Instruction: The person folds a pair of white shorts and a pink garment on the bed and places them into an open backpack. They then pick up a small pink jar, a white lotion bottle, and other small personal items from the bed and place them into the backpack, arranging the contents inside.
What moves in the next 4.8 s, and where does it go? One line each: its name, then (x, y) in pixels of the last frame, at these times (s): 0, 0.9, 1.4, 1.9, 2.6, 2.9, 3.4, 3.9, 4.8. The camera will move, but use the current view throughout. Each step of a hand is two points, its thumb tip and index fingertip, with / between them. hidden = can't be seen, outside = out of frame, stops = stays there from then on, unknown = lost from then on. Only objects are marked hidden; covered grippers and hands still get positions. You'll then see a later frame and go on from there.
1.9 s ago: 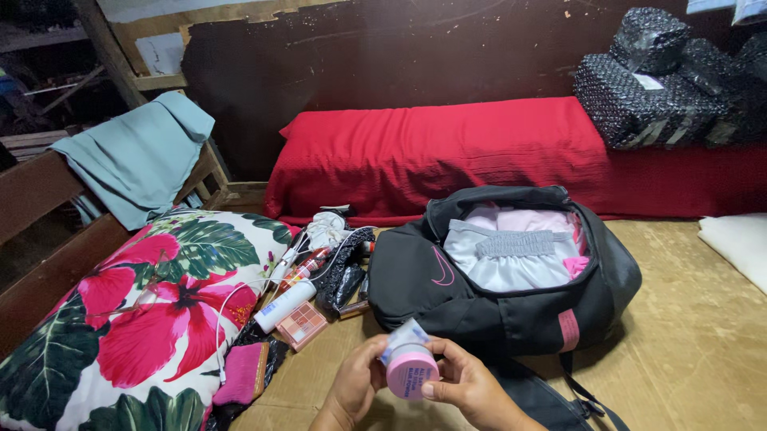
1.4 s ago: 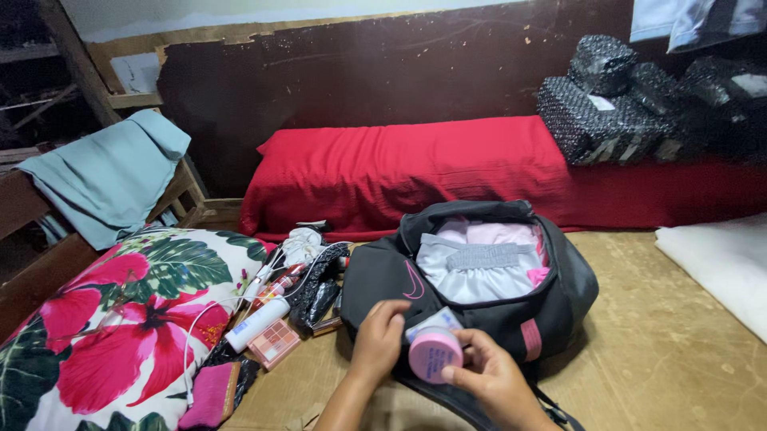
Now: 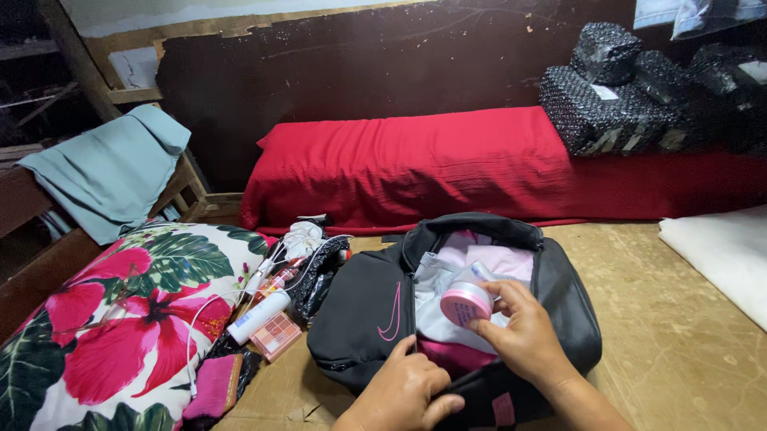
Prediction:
small pink jar: (465, 304) (459, 317) (452, 321) (426, 330) (432, 332) (432, 330) (438, 325) (439, 321) (431, 339)
small white and blue container: (479, 277) (467, 290) (459, 293) (428, 301) (434, 305) (438, 301) (441, 298) (443, 294) (435, 309)
left hand: (458, 405)/(435, 395) (392, 320)/(383, 305) (383, 334)/(369, 296) (389, 358)/(384, 330) (328, 350)/(310, 320) (360, 339)/(341, 307) (407, 340)/(412, 327) (381, 321)/(379, 316) (387, 336)/(393, 315)
right hand: (471, 324)/(477, 289) (461, 333)/(473, 300) (457, 336)/(463, 306) (432, 344)/(437, 316) (438, 345)/(441, 321) (440, 340)/(442, 319) (446, 333)/(447, 312) (446, 331)/(447, 311) (439, 351)/(442, 326)

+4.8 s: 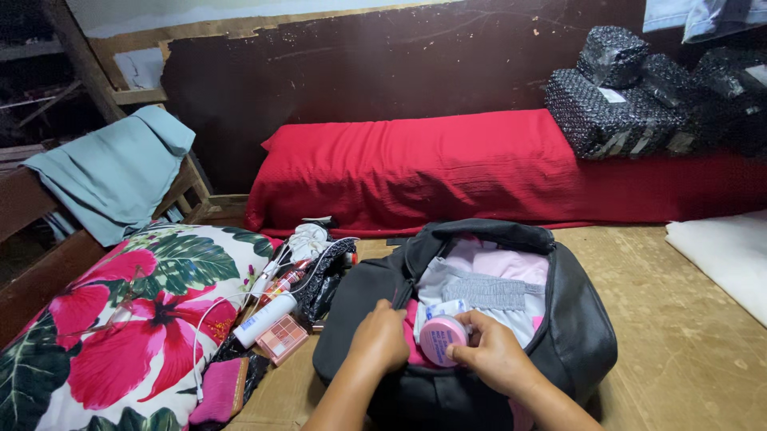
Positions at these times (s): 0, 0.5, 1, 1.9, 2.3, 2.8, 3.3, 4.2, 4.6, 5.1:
small pink jar: (442, 340) (448, 350) (436, 319) (424, 305) (398, 299) (389, 306) (387, 322) (388, 318) hidden hidden
small white and blue container: (446, 310) (449, 318) (438, 290) (420, 282) hidden hidden hidden hidden hidden hidden
left hand: (398, 337)/(404, 316) (408, 363)/(407, 336) (410, 347)/(415, 322) (380, 319)/(370, 290) (374, 320)/(366, 285) (371, 325)/(366, 287) (374, 327)/(368, 291) (386, 324)/(375, 294) (365, 319)/(353, 301) (287, 351)/(274, 332)
right hand: (450, 352)/(453, 327) (455, 362)/(455, 335) (445, 331)/(448, 303) (427, 309)/(426, 291) (409, 304)/(407, 298) (398, 313)/(399, 299) (405, 318)/(405, 315) (394, 324)/(394, 310) (406, 338)/(399, 316) (400, 340)/(400, 307)

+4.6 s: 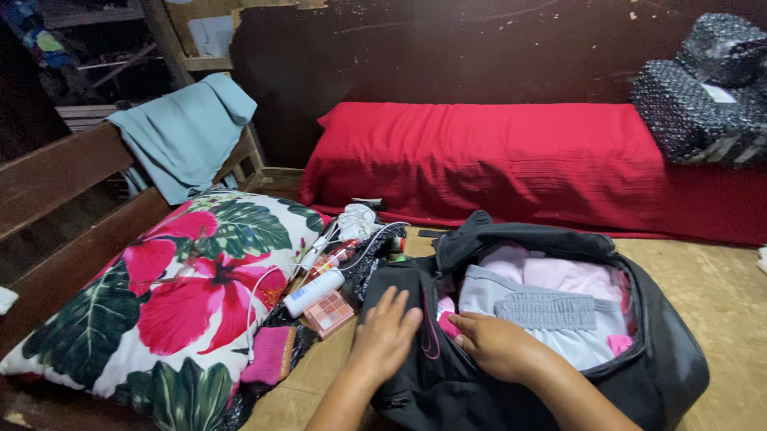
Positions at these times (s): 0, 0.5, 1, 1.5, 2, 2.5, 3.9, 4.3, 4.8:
white lotion bottle: (314, 292) (314, 292) (314, 292) (313, 297) (312, 299) (318, 261) (483, 326) (487, 330) (491, 327)
left hand: (414, 314)/(401, 293) (329, 333)/(317, 312) (302, 319)/(286, 294) (298, 323)/(286, 299) (302, 325)/(290, 304) (316, 290)/(296, 265) (431, 335)/(432, 300) (439, 350)/(436, 313) (437, 338)/(441, 304)
right hand: (456, 339)/(449, 315) (454, 342)/(455, 308) (453, 365)/(452, 320) (447, 360)/(464, 302) (451, 365)/(468, 305) (457, 357)/(475, 304) (522, 342)/(525, 297) (529, 338)/(527, 297) (531, 348)/(546, 298)

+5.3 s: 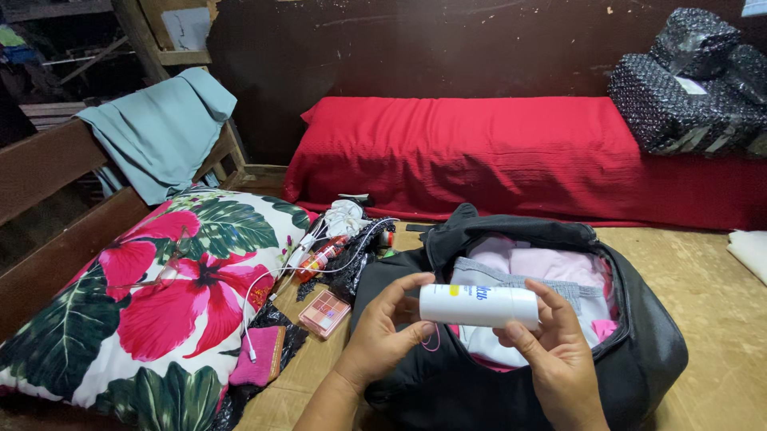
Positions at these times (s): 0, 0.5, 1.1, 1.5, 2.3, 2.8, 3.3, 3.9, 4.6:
white lotion bottle: (478, 305) (482, 307) (483, 308) (505, 301) (447, 304) hidden hidden hidden hidden
pink eyeshadow palette: (324, 314) (324, 314) (324, 314) (324, 314) (324, 314) (324, 314) (333, 305) (328, 308) (443, 300)
left hand: (433, 329)/(430, 281) (431, 325)/(432, 297) (438, 334)/(438, 297) (429, 340)/(456, 317) (424, 330)/(428, 327) (423, 330)/(430, 327) (342, 314)/(320, 287) (340, 323)/(307, 297) (446, 328)/(425, 265)
right hand: (511, 329)/(526, 282) (511, 333)/(528, 285) (515, 327)/(528, 285) (519, 313)/(536, 283) (446, 313)/(460, 291) (422, 340)/(412, 322) (424, 346)/(415, 340) (437, 330)/(431, 326) (459, 296)/(452, 275)

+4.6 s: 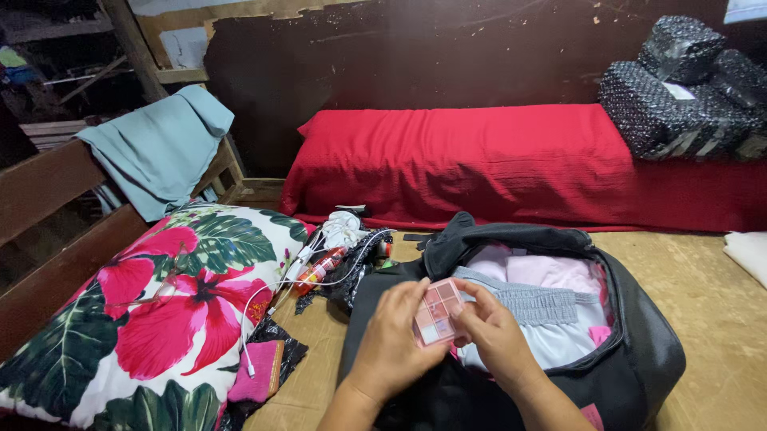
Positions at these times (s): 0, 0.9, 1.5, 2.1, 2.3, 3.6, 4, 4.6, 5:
black Nike backpack: (512, 333) (514, 331) (512, 331) (511, 330) (512, 327) (513, 315) stops
pink eyeshadow palette: (439, 312) (472, 322) (440, 316) hidden hidden hidden hidden hidden hidden
left hand: (443, 341)/(421, 277) (437, 339)/(424, 339) (419, 343)/(420, 322) (421, 344)/(423, 323) (420, 343)/(422, 322) (375, 313)/(371, 303) (340, 307)/(335, 296) (321, 303)/(316, 289) (314, 293)/(307, 274)
right hand: (456, 307)/(449, 285) (487, 320)/(485, 285) (444, 311)/(442, 304) (437, 301)/(445, 292) (432, 302)/(440, 293) (420, 341)/(418, 343) (413, 360)/(424, 308) (415, 369)/(421, 312) (416, 373)/(422, 316)

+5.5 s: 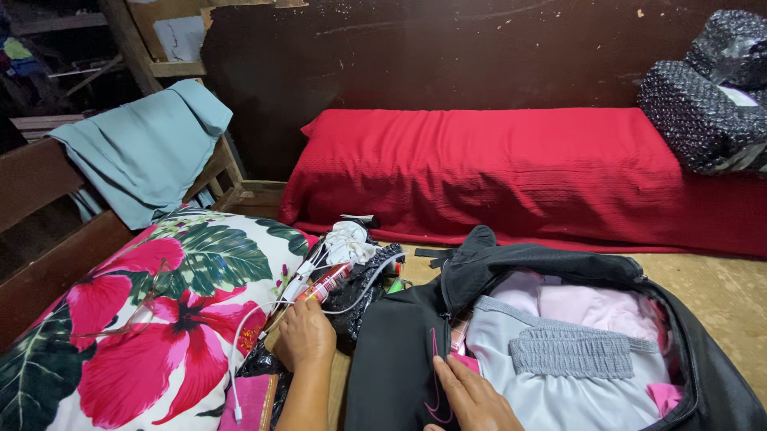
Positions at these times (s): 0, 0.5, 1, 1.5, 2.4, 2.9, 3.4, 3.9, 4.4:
black Nike backpack: (549, 350) (549, 350) (549, 350) (549, 350) (549, 350) (538, 378) (542, 379) (540, 380) (543, 371)
red-orange spray bottle: (324, 287) (328, 283) (318, 307) (335, 355) (550, 370) (485, 361) hidden hidden hidden
left hand: (316, 309)/(312, 307) (312, 308)/(309, 291) (320, 319)/(304, 319) (299, 351)/(317, 352) outside/(467, 399) outside/(452, 415) outside/(458, 418) outside/(460, 420) (370, 361)/(375, 336)
right hand: (427, 429)/(438, 356) (455, 403)/(440, 361) outside/(436, 360) (435, 422)/(450, 354) (552, 348)/(604, 311) (475, 346)/(510, 296) (439, 392)/(450, 338) (434, 389)/(432, 346) (452, 385)/(450, 350)

